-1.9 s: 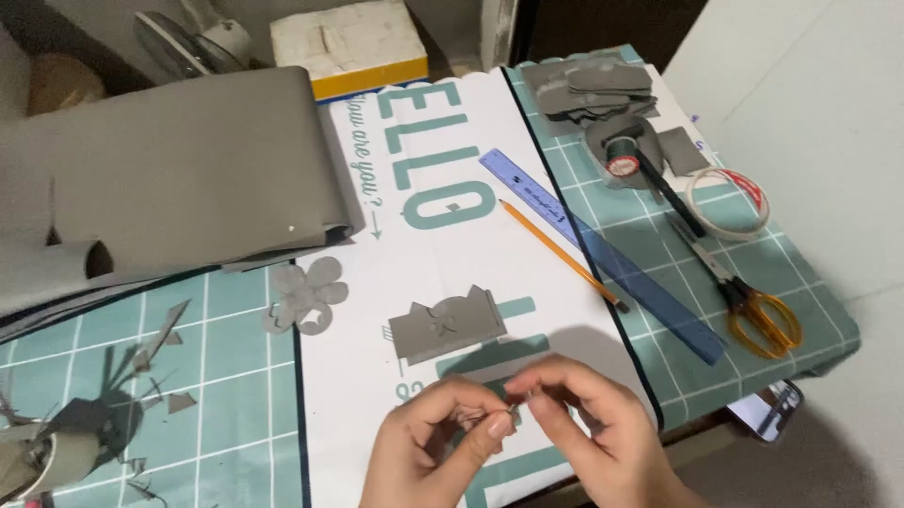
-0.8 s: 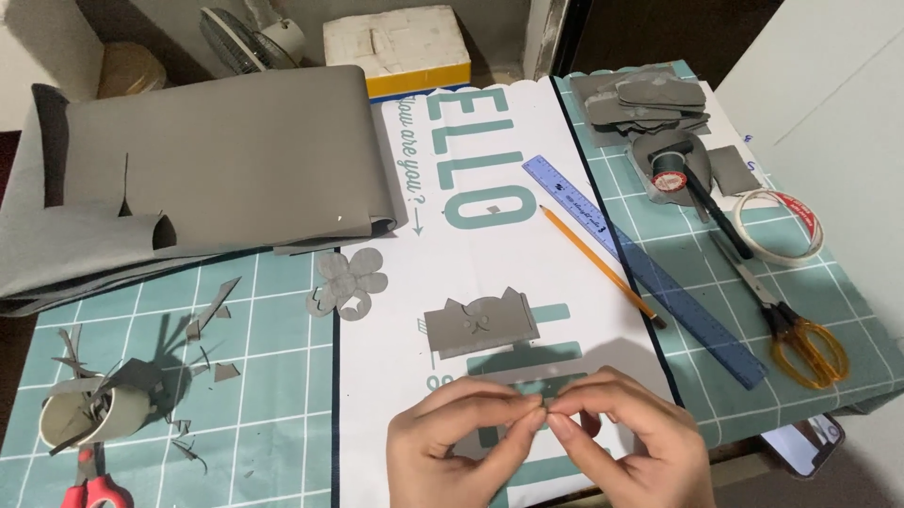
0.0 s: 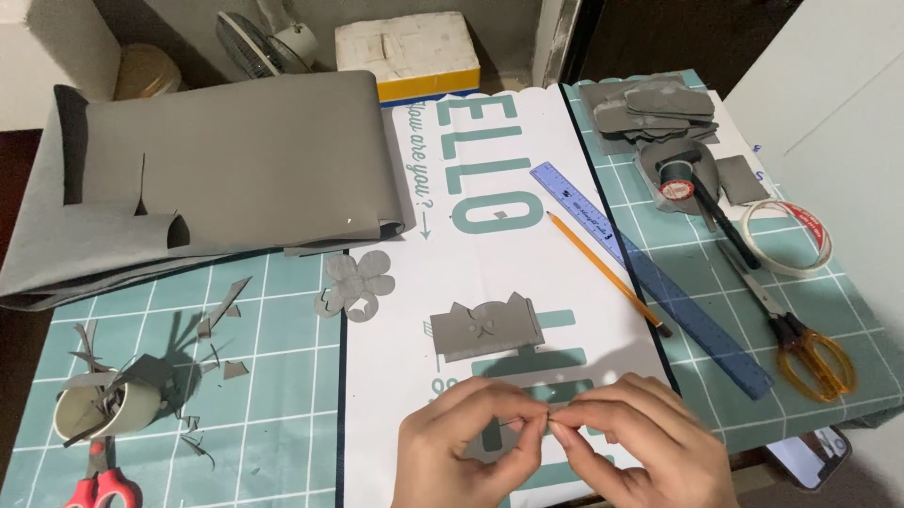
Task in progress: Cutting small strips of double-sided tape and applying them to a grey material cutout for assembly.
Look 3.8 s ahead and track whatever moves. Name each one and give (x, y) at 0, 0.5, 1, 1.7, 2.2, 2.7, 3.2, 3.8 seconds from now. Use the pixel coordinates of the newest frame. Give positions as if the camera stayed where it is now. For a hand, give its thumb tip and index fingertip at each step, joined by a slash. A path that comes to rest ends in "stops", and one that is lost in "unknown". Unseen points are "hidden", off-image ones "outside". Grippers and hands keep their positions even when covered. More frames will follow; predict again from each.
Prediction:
thin dark thread: (548, 413) (546, 409) (553, 437) (570, 445) (573, 448) (574, 446) (578, 444) (563, 438)
left hand: (540, 418)/(546, 411) (534, 410)/(540, 410) (540, 439)/(544, 436) (560, 445)/(566, 445) (565, 447)/(568, 444) (557, 447)/(558, 437) (568, 447)/(569, 441) (573, 446)/(571, 435)
right hand: (560, 423)/(557, 420) (557, 410)/(559, 416) (566, 436)/(572, 447) (580, 442)/(576, 426) (568, 453)/(580, 443) (590, 445)/(598, 448) (592, 445)/(595, 445) (572, 462)/(570, 423)

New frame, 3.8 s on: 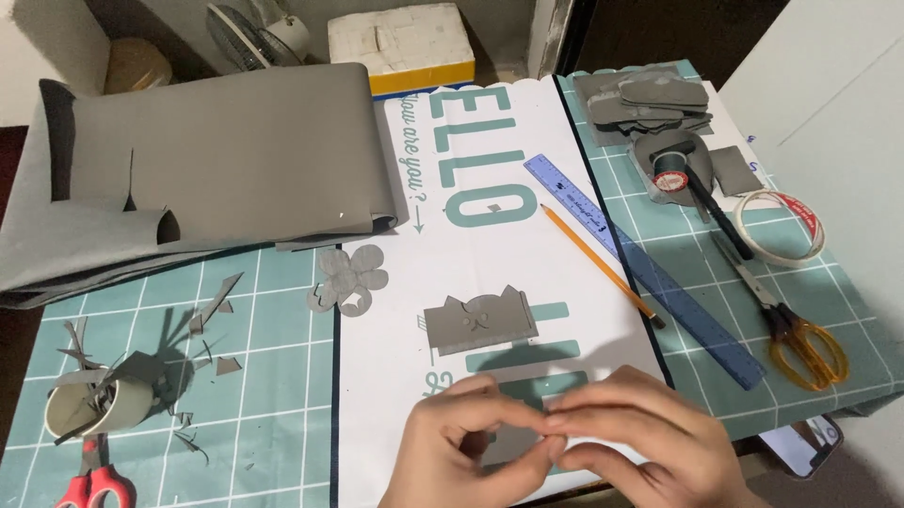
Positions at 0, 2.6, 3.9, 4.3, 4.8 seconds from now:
thin dark thread: (551, 430) hidden (697, 268) stops
left hand: (561, 439)/(559, 427) (671, 412)/(702, 416) (485, 347)/(466, 300) (467, 324)/(454, 279) (451, 317)/(406, 346)
right hand: (560, 455)/(558, 416) (677, 312)/(662, 313) (517, 338)/(519, 298) (529, 333)/(539, 293) (537, 312)/(543, 282)

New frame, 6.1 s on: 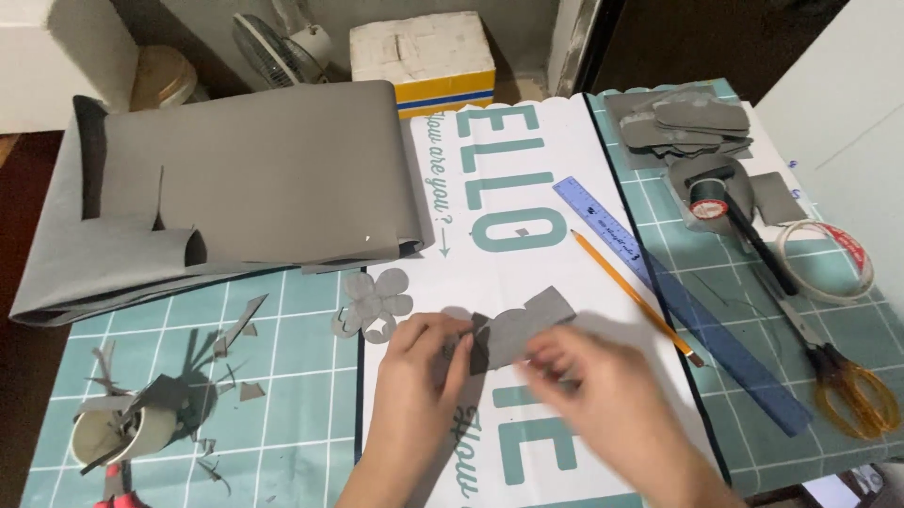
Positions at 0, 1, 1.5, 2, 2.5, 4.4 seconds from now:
grey cat-shaped cutout: (514, 332) (525, 341) (527, 350) stops
roll of double-sided tape: (823, 261) (818, 260) (887, 277) (607, 466) (571, 463) (525, 490)
orange-handled scissors: (828, 364) (828, 364) (828, 364) (828, 364) (828, 364) (879, 487)
left hand: (466, 343)/(472, 327) (499, 363)/(488, 334) (488, 355)/(491, 326) outside/(628, 466) (587, 493)/outside outside/(565, 465)
right hand: (523, 371)/(533, 356) (826, 302)/(831, 277) outside (662, 467)/(645, 415) (666, 475)/(675, 465) (895, 453)/(882, 441)

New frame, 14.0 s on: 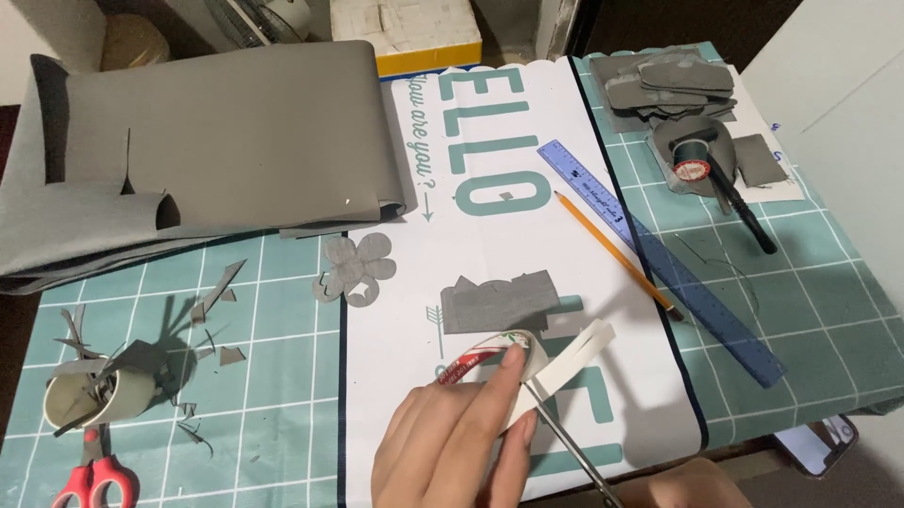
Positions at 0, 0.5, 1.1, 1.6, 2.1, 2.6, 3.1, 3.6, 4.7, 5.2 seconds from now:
roll of double-sided tape: (487, 378) (479, 376) (481, 382) (343, 385) (360, 363) stops
orange-handled scissors: hidden hidden (596, 478) (645, 462) (638, 490) (623, 491) (593, 413) (578, 388) stops
narrow white tape strip: (573, 364) (559, 346) (522, 349) (547, 333) (539, 428) (535, 436) (505, 371) (546, 392) (537, 359) (529, 311)
narrow white tape strip: (571, 351) (554, 339) (527, 350) (540, 402) (546, 428) (543, 439) (515, 371) (556, 381) (594, 260) (595, 240)
left hand: (518, 401)/(519, 355) (513, 396)/(510, 348) (505, 391)/(499, 339) (378, 402)/(363, 356) (423, 392)/(412, 363) (536, 447)/(529, 450) (503, 386)/(512, 389) (535, 400)/(539, 408) (529, 384)/(524, 381) (512, 322)/(506, 321)

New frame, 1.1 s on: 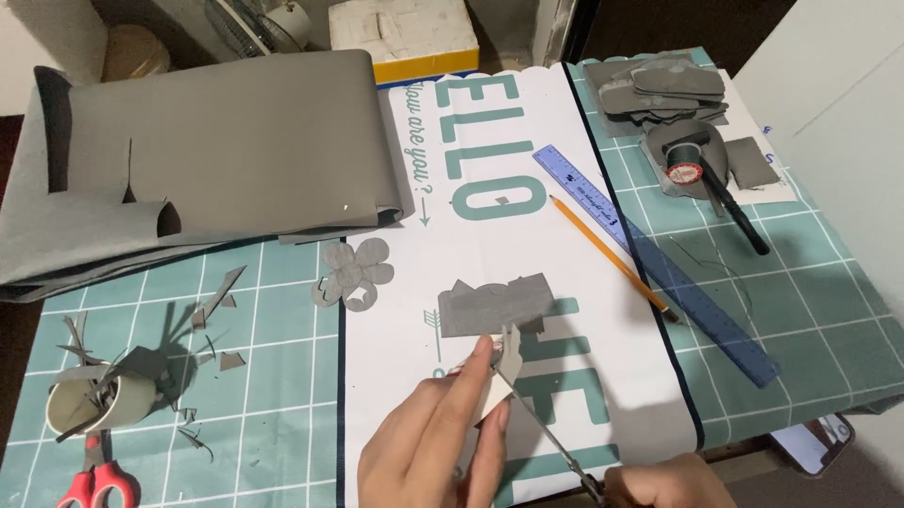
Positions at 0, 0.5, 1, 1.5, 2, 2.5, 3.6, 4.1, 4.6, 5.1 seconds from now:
roll of double-sided tape: (473, 388) (337, 392) (355, 370) stops
orange-handled scissors: (590, 483) (637, 466) (632, 494) (617, 496) (586, 418) (566, 393) stops
narrow white tape strip: (508, 356) (540, 338) (534, 433) (524, 441) (495, 377) (536, 397) (527, 365) (520, 317) (514, 300) (507, 308)
narrow white tape strip: (514, 356) (532, 407) (541, 433) (533, 444) (505, 377) (546, 386) (582, 266) (584, 246) (580, 239) (559, 246)
left hand: (493, 397)/(486, 346) (370, 409)/(355, 363) (414, 399)/(404, 369) (526, 452)/(519, 455) (494, 392)/(503, 395) (525, 405)/(529, 413) (520, 389)/(515, 386) (503, 328)/(497, 327) (490, 307)/(490, 313) (483, 318)/(471, 294)
right hand: outside (599, 500)/outside outside/(668, 490) outside/(650, 496) (617, 449)/(612, 406) (547, 395)/(548, 398) (546, 356)/(562, 308) (548, 317)/(551, 305) (543, 298)/(579, 249) (528, 305)/(563, 249)

